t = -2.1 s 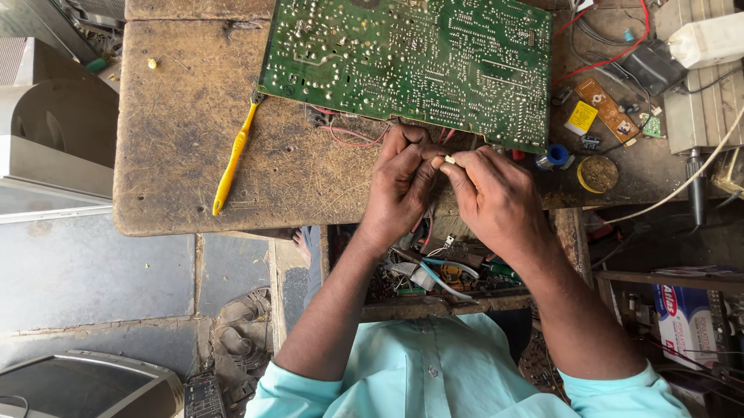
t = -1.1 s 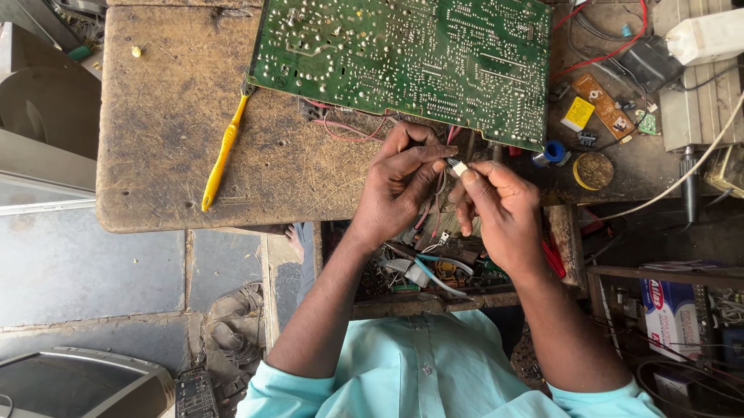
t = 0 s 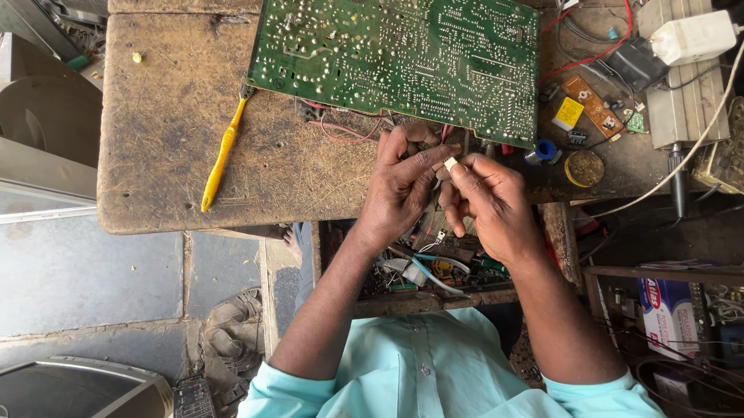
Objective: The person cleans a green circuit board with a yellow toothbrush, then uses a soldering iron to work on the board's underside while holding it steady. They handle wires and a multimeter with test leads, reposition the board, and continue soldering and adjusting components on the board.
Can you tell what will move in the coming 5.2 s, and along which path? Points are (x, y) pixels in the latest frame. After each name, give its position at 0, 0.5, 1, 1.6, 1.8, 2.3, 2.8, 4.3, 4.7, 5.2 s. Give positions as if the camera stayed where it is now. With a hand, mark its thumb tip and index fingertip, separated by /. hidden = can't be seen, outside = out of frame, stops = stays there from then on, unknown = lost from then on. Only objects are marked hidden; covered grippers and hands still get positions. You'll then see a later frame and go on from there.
large green circuit board: (398, 53) (398, 53) (401, 32) (377, 72) (365, 76) (359, 76) (370, 43) (357, 92) (382, 95) (393, 111)
white wire connector: (450, 164) (448, 161) (252, 94) stops
left hand: (436, 169)/(452, 148) (430, 161)/(440, 143) (382, 126)/(369, 113) (268, 50)/(286, 57) (250, 43)/(266, 40) (358, 236)/(279, 194) (330, 160)/(240, 100) (232, 154)/(199, 96) (210, 158)/(159, 131) (340, 239)/(336, 203)
right hand: (459, 168)/(445, 179) (456, 177)/(449, 192) (523, 104)/(548, 69) (403, 219)/(415, 168) (357, 249)/(364, 193) (483, 91)/(504, 48) (514, 45)/(506, 30) (446, 196)/(452, 180) (449, 220)/(453, 203) (459, 225)/(463, 209)

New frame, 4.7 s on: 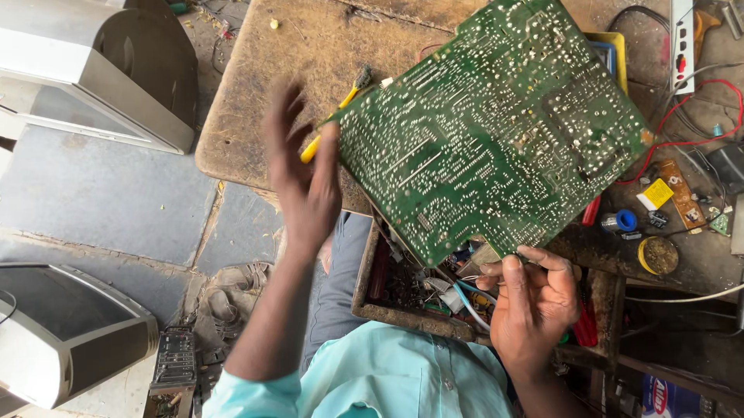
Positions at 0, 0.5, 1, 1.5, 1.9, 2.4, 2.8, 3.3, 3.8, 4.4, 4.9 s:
large green circuit board: (488, 128) (493, 145) (494, 151) (495, 149) (491, 148) (489, 148) (488, 150) (488, 151) (487, 150) (406, 153) (433, 160)
left hand: (322, 137)/(285, 99) (406, 248)/(411, 213) (425, 272)/(425, 213) (410, 250)/(421, 222) (378, 232)/(409, 209) (386, 242)/(380, 219) (425, 260)/(426, 236) (424, 252)/(427, 234) (422, 253)/(426, 237) (360, 262)/(365, 252) (377, 252)/(381, 233)
right hand: (513, 263)/(522, 248) (517, 271)/(526, 257) (516, 272)/(526, 259) (514, 268)/(524, 262) (511, 267)/(524, 264) (503, 266)/(515, 263) (499, 266)/(510, 261) (497, 267)/(508, 262) (498, 266)/(507, 262) (711, 329)/outside (596, 256)/(607, 248)

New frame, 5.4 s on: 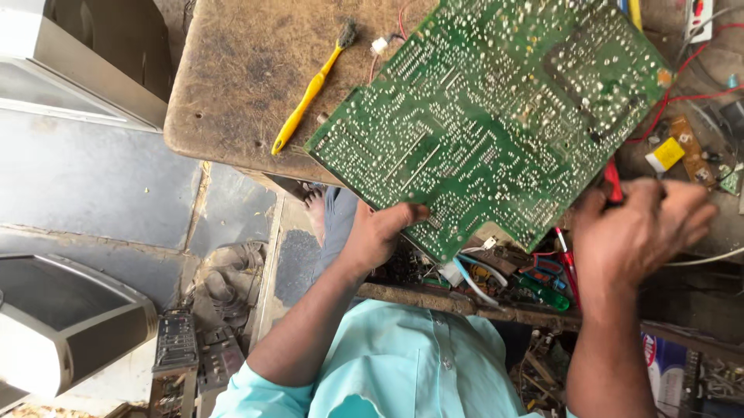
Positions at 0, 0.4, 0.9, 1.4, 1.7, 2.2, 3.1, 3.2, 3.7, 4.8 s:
small red screwdriver: (613, 180) (719, 199) (595, 177) (484, 160) (470, 161) (441, 160) (450, 177) (449, 180) (648, 179) (608, 166)
left hand: (413, 214)/(422, 203) (421, 218)/(427, 206) (423, 219)/(427, 204) (429, 218)/(431, 199) (422, 215)/(431, 193) (406, 228)/(397, 180) (409, 213)/(403, 173) (403, 198)/(403, 166) (407, 198)/(404, 164) (402, 198)/(402, 180)
right hand: (607, 207)/(623, 205) (720, 227)/(719, 220) (587, 205)/(606, 171) (485, 174)/(500, 152) (474, 173)/(486, 155) (457, 173)/(463, 155) (459, 182)/(455, 163) (460, 183)/(452, 159) (626, 170)/(656, 167) (496, 209)/(487, 189)

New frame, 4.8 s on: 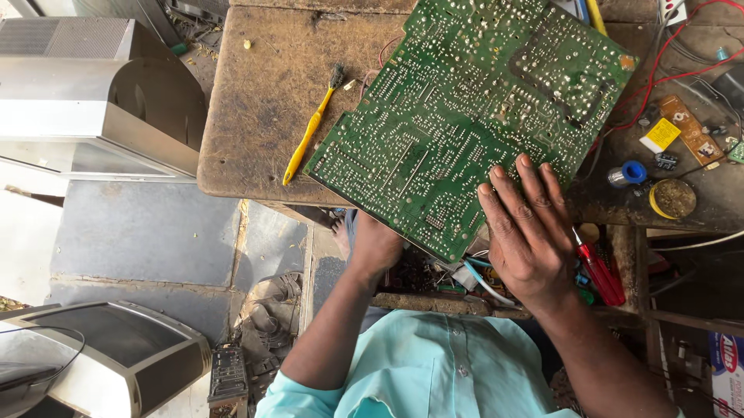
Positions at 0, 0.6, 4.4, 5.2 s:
small brown circuit board with wires: hidden hidden (345, 203) (285, 245)
left hand: (413, 208)/(412, 191) (421, 206)/(421, 195) (356, 230)/(374, 174) (261, 279)/(274, 192)

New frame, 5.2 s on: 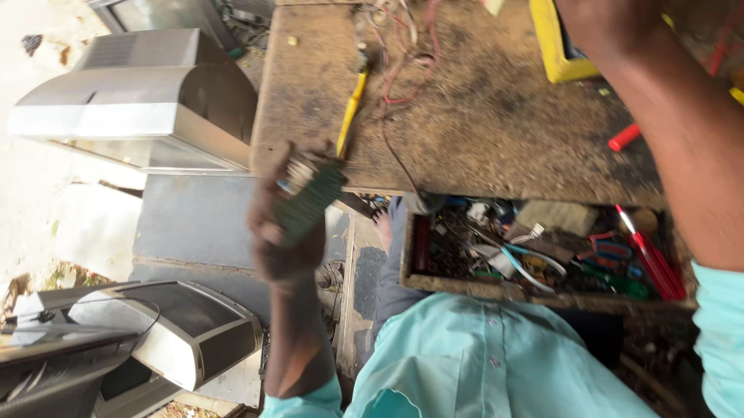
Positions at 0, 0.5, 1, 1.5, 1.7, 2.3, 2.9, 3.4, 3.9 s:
large green circuit board: hidden (503, 13) (488, 55) (485, 89) (480, 40) (480, 40) (480, 40) (504, 7) outside
small brown circuit board with wires: (305, 197) (421, 277) (432, 287) (421, 295) (426, 296) (449, 304) (510, 280) (518, 293) (515, 279)
left hand: (277, 231)/(295, 142) (420, 296)/(446, 235) (430, 312)/(461, 263) (430, 317)/(409, 257) (437, 322)/(424, 256) (456, 323)/(454, 272) (457, 297)/(453, 226) (437, 60)/(446, 28) outside

